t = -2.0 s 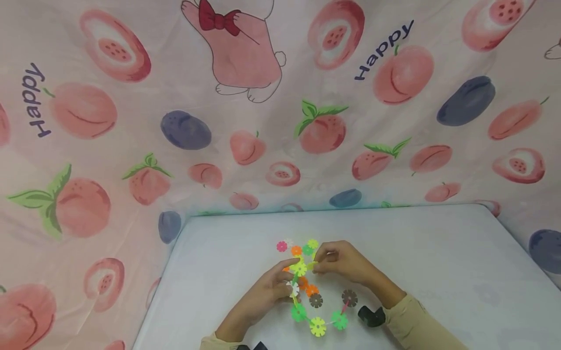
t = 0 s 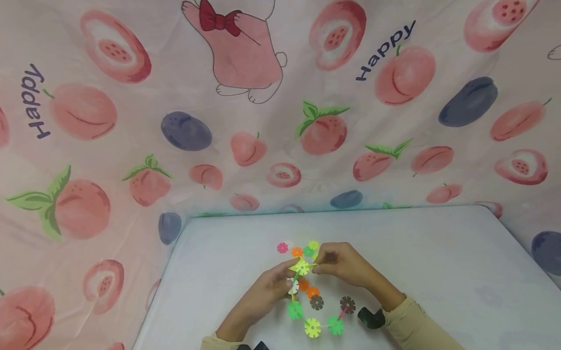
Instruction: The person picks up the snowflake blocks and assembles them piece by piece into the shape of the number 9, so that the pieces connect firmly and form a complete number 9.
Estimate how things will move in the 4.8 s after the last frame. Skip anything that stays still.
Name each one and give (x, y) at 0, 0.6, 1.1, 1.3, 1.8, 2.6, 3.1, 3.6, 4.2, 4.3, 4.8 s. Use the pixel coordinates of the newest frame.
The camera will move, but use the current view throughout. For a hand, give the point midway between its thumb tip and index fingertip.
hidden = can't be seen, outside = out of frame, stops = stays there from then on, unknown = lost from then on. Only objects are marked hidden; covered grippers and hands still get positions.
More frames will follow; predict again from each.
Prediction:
yellow snowflake block: (311, 264) (298, 260) (298, 261) (298, 261) (299, 262) (303, 264) (304, 263) (300, 265) (299, 269) stops
brown snowflake block: (316, 302) (316, 302) (318, 302) (319, 294) (323, 281) (317, 262) (315, 261) (312, 264) stops
left hand: (299, 270) (288, 267) (288, 268) (288, 268) (290, 268) (292, 270) (295, 270) (293, 262) (294, 271) stops
right hand: (316, 270) (315, 282) (317, 303) (320, 297) (323, 280) (317, 260) (316, 259) (313, 263) stops

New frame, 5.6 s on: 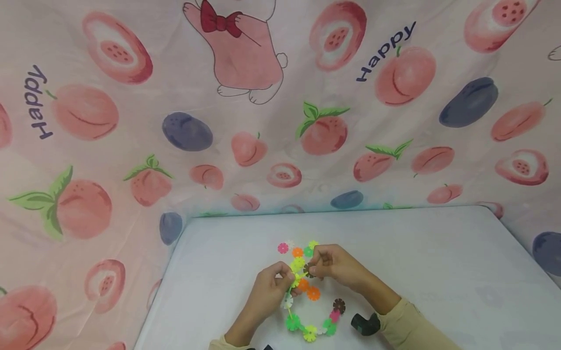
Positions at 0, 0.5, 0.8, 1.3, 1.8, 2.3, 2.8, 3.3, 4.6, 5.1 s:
curved chain of snowflake blocks: (305, 310) (310, 309) (308, 308) (303, 301) (304, 297) (305, 297) (305, 297) (307, 298) stops
yellow snowflake block: (300, 274) (298, 274) (294, 276) (285, 273) (283, 272) (284, 272) (285, 273) (286, 273) (292, 276) (293, 277)
brown snowflake block: (309, 270) (307, 268) (302, 269) (291, 264) (288, 263) (288, 262) (289, 263) (292, 262) (298, 266) (299, 267)
orange snowflake block: (314, 294) (314, 294) (314, 294) (314, 294) (314, 294) (313, 291) (313, 289) (317, 271) (310, 265) (310, 265)
left hand: (296, 275) (296, 274) (291, 276) (286, 269) (285, 265) (286, 265) (287, 265) (289, 265) (296, 269) (296, 269)
right hand: (312, 269) (308, 267) (313, 263) (312, 275) (312, 289) (317, 285) (318, 286) (320, 270) (315, 267) (316, 270)

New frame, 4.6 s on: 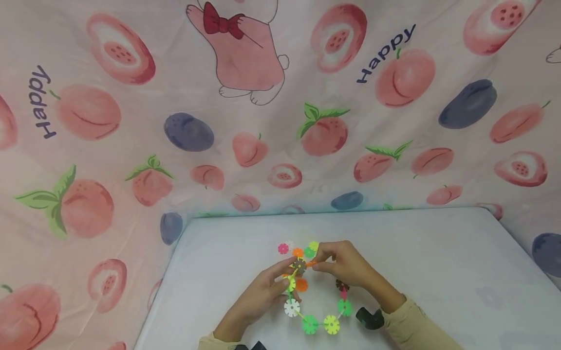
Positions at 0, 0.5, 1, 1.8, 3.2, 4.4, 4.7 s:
curved chain of snowflake blocks: (311, 300) (309, 302) (310, 302) (308, 302) (302, 302) stops
yellow snowflake block: (293, 276) (294, 276) (295, 276) (287, 283) (278, 280) stops
brown snowflake block: (299, 266) (300, 267) (302, 267) (292, 271) (284, 271) hidden hidden
orange snowflake block: (310, 264) (310, 265) (311, 264) (300, 266) (291, 264) stops
orange snowflake block: (302, 285) (302, 285) (302, 285) (302, 285) (304, 284) (307, 263) (305, 264)
right hand: (315, 267) (316, 270) (316, 270) (308, 266) (306, 284) (310, 259) (308, 262)

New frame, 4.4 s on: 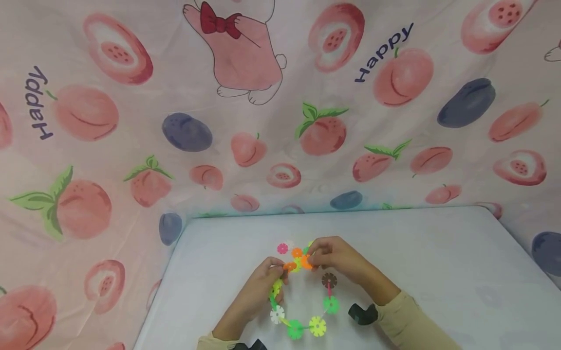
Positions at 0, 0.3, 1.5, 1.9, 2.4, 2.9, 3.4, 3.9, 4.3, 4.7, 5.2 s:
curved chain of snowflake blocks: (299, 303) (300, 303) (301, 300) (302, 301) (301, 300) (299, 299) (298, 296) (300, 291) (305, 288) (308, 289) (311, 290)
yellow snowflake block: (279, 282) (280, 283) hidden hidden hidden hidden hidden hidden (283, 286) (285, 289) (288, 291)
orange snowflake block: (306, 262) (304, 264) (303, 265) (304, 265) (303, 266) (300, 265) (297, 264) stops
yellow snowflake block: (318, 257) (318, 257) (318, 257) (318, 257) (318, 257) (318, 257) (318, 257) (319, 256) (322, 246) (318, 241) (312, 252)
right hand: (309, 259) (307, 262) (305, 263) (305, 263) (304, 262) (313, 249) (319, 256) (323, 256) (325, 247) (323, 244) (314, 255)

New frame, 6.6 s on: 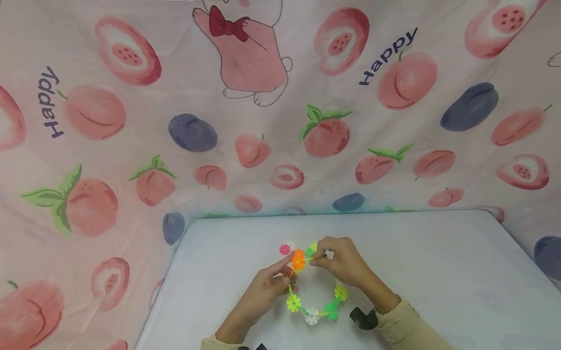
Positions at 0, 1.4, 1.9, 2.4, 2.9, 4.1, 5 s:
curved chain of snowflake blocks: (314, 291) (316, 291) (314, 294) (308, 297) (307, 297) (306, 295) (297, 288)
yellow snowflake block: (291, 291) (292, 291) (287, 292) (283, 292) (281, 293) (280, 293) (272, 292)
brown snowflake block: (292, 279) hidden hidden hidden hidden hidden (275, 284)
orange snowflake block: (292, 271) (294, 272) (292, 272) hidden hidden (290, 265) (280, 264)
orange snowflake block: (298, 262) (299, 263) (299, 264) (298, 266) (296, 268) (295, 266) (286, 270)
yellow snowflake block: (310, 260) (311, 260) (308, 261) (306, 263) (305, 263) (302, 263) (289, 262)
left hand: (297, 265) (298, 266) (296, 264) (299, 265) (298, 268) (296, 263) (283, 262)
right hand: (314, 263) (316, 266) (315, 263) (311, 267) (313, 265) (308, 268) (313, 249)

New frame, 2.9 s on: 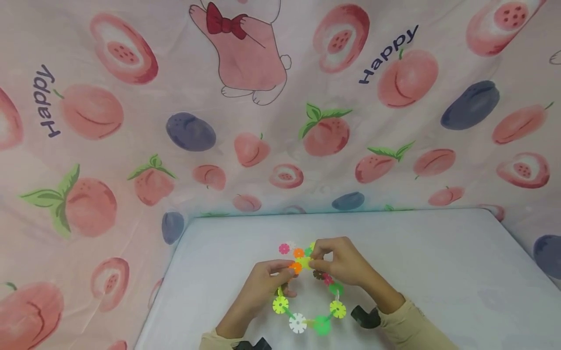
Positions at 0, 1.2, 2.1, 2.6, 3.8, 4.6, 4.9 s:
curved chain of snowflake blocks: (306, 297) (305, 294) (297, 287) (295, 289) (299, 295) stops
yellow snowflake block: (280, 293) (279, 292) (271, 292) (268, 292) (273, 300) hidden hidden
orange snowflake block: hidden (289, 265) (279, 264) (276, 265) hidden hidden hidden
orange snowflake block: (295, 267) (294, 265) (285, 270) (285, 269) (287, 270) (282, 268) (281, 270)
yellow snowflake block: (304, 262) (301, 263) (289, 262) (286, 262) (290, 263) (292, 267) (293, 268)
white snowflake block: hidden hidden hidden hidden (311, 254) (303, 267) (304, 267)
left hand: (298, 268) (296, 263) (282, 262) (284, 259) (289, 261) (295, 268) (296, 268)
right hand: (312, 265) (308, 268) (312, 248) (317, 258) (315, 252) (306, 263) (306, 264)

